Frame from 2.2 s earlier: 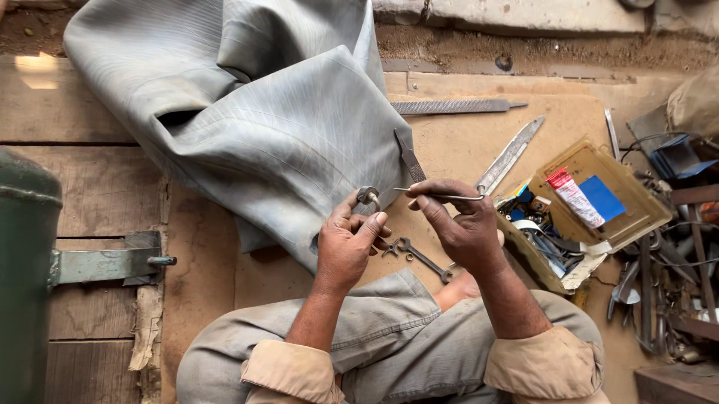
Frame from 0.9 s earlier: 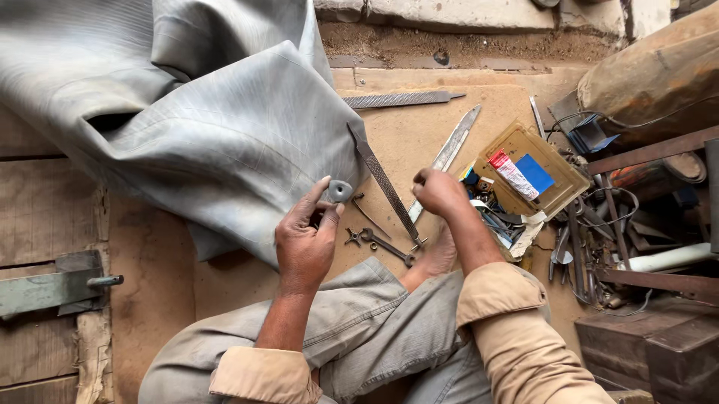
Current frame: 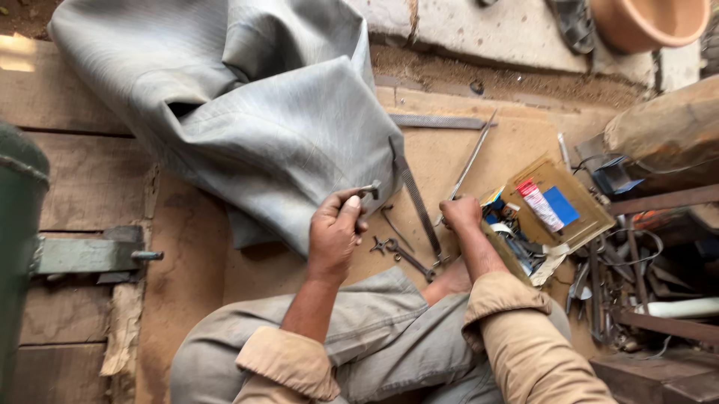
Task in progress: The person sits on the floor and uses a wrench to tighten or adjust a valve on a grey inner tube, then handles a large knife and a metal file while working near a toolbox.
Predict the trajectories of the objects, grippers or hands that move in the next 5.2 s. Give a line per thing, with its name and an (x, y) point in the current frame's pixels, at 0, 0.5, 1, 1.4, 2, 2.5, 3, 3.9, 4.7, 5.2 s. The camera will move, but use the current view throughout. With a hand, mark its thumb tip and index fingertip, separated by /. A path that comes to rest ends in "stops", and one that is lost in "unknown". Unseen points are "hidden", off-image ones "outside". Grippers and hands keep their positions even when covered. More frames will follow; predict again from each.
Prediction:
valve stem with round rubber base: (367, 191) (282, 166) (291, 176) (293, 172) (331, 184) (335, 192) (338, 192) (330, 193) hidden hidden
large knife: (465, 171) (585, 133) (463, 128) (428, 117) (434, 116) (367, 136) (359, 141) (394, 127) (527, 247) (582, 259)
dark metal file: (415, 196) (415, 196) (415, 196) (400, 186) (378, 198) (383, 202) stops
left hand: (353, 201)/(361, 195) (268, 167)/(279, 163) (275, 177)/(286, 168) (277, 175)/(285, 166) (323, 178)/(328, 176) (326, 183)/(333, 178) (323, 184)/(337, 179) (323, 183)/(328, 189) (379, 280)/(375, 279) (392, 336)/(386, 327)
right hand: (444, 205)/(449, 208) (530, 155)/(522, 158) (430, 180)/(426, 180) (404, 192)/(403, 197) (395, 190)/(391, 185) (385, 206)/(387, 210) (389, 211)/(377, 223) (401, 194)/(399, 186) (529, 313)/(522, 311) (594, 314)/(574, 294)

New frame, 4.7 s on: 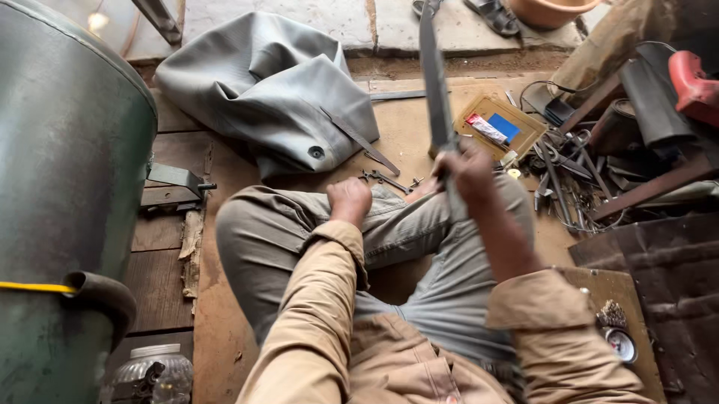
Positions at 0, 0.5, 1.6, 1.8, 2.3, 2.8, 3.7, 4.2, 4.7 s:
large knife: (439, 112) (454, 93) (465, 136) (467, 136) (460, 130) (420, 166) (412, 170) stops
dark metal file: (362, 141) (362, 141) (380, 170) (392, 169) (402, 182) (403, 173) stops
left hand: (360, 188)/(358, 191) (366, 214)/(363, 215) (389, 160)/(385, 169) (402, 170)/(397, 176) (396, 180)/(393, 191) (395, 184)/(397, 192) (401, 176)/(400, 176) stops
right hand: (444, 155)/(441, 158) (458, 114)/(448, 109) (462, 163)/(457, 161) (463, 165)/(459, 162) (449, 165)/(449, 162) (419, 190)/(417, 190) (410, 194)/(416, 187) (411, 198)/(418, 196) (409, 199)/(418, 198)

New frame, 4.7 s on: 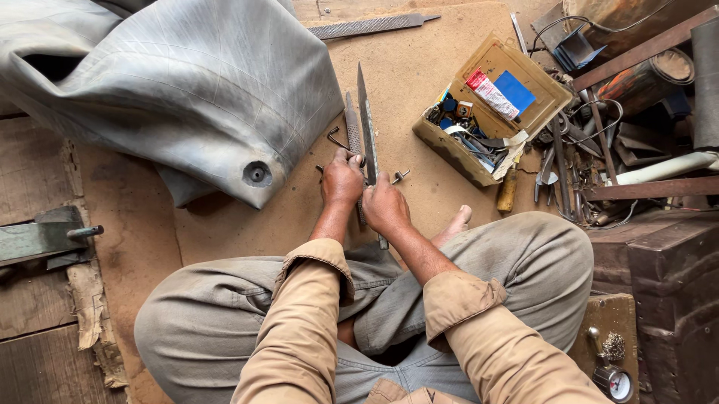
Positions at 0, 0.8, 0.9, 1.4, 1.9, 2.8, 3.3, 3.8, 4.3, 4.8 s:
large knife: (370, 151) (372, 187) (374, 187) (374, 183) (372, 165) (370, 144) (375, 145) (375, 149) (378, 157) (379, 164)
right hand: (370, 189)/(380, 183) (373, 222)/(385, 217) (373, 222)/(386, 219) (373, 216)/(384, 212) (370, 197)/(380, 196) (368, 171)/(378, 170) (370, 175)/(372, 174) (373, 174)/(374, 178) (374, 182)/(376, 185) (377, 189)/(379, 192)

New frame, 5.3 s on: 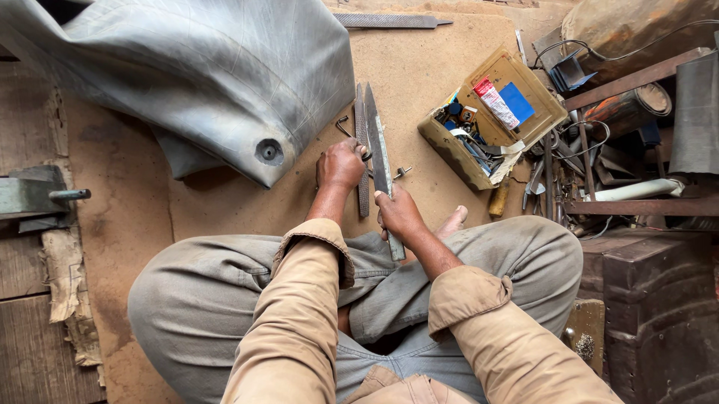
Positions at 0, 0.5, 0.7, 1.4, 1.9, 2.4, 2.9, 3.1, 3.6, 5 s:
large knife: (382, 168) (384, 186) (381, 184) (376, 163) (374, 151) (377, 148) (382, 146) (382, 148) (381, 172) (375, 134)
left hand: (360, 146)/(359, 150) (359, 145)/(359, 151) (359, 145)/(359, 147) (359, 144)/(358, 145) (356, 142)/(357, 142) (358, 138)/(359, 140) stops
right hand: (377, 193)/(381, 198) (380, 209)/(384, 216) (378, 207)/(381, 216) (370, 183)/(369, 192) (364, 170)/(361, 188) (372, 154)/(373, 163) (375, 155)/(376, 158) (375, 160)/(377, 163) (373, 180)/(378, 185) (368, 145)/(371, 151)

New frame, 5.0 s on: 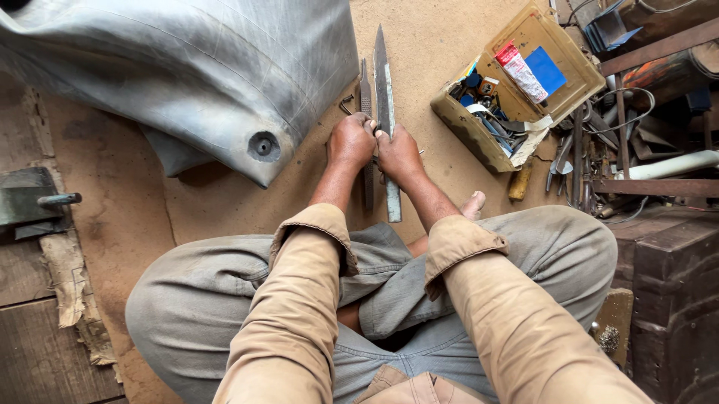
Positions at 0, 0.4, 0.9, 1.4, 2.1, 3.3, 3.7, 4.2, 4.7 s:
large knife: (386, 120) (387, 137) (392, 142) (394, 155) (389, 137) (389, 147) (388, 142) (389, 159) (386, 139)
left hand: (371, 121)/(370, 123) (373, 122)/(369, 127) (378, 129)/(372, 131) (377, 129)/(373, 129) (373, 129)/(373, 130) (373, 134)/(373, 137) (373, 132)/(371, 136) (371, 135)/(369, 142) (374, 130)/(374, 141)
right hand: (379, 133)/(383, 139) (379, 152)/(387, 156) (386, 155)/(391, 161) (386, 167)/(390, 170) (383, 145)/(388, 152) (381, 158)/(387, 163) (381, 154)/(388, 157) (380, 170)/(389, 176) (381, 151)/(384, 155)

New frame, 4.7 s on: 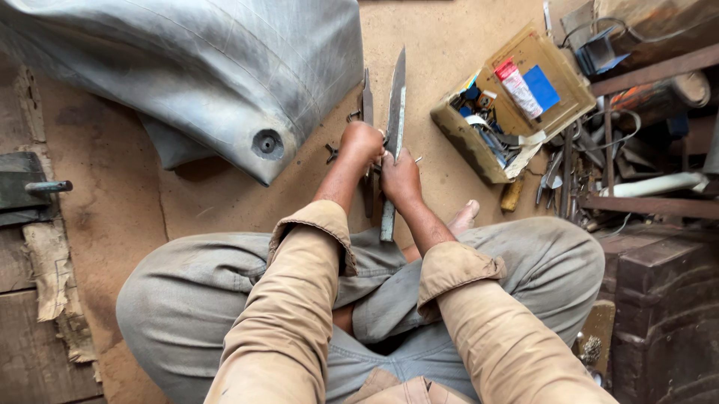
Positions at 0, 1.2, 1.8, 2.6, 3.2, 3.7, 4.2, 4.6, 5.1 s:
valve stem with round rubber base: (382, 136) (385, 137) (385, 136) (386, 138) (396, 133) (392, 133) (395, 128) stops
large knife: (394, 141) (395, 157) (394, 147) (392, 135) (400, 129) (399, 144) (404, 159) (399, 151) (399, 138)
left hand: (383, 132)/(382, 143) (375, 135)/(383, 139) (375, 138)/(377, 142) (384, 129)/(382, 136) (396, 131)/(388, 130) (385, 133)/(385, 133) (382, 130)/(386, 129) stops
right hand: (389, 153)/(391, 157) (389, 171)/(397, 176) (389, 162)/(395, 170) (388, 151)/(394, 156) (389, 153)/(399, 151) (396, 161)/(403, 163) (402, 178)/(406, 183) (397, 168)/(403, 172) (394, 151)/(400, 155)

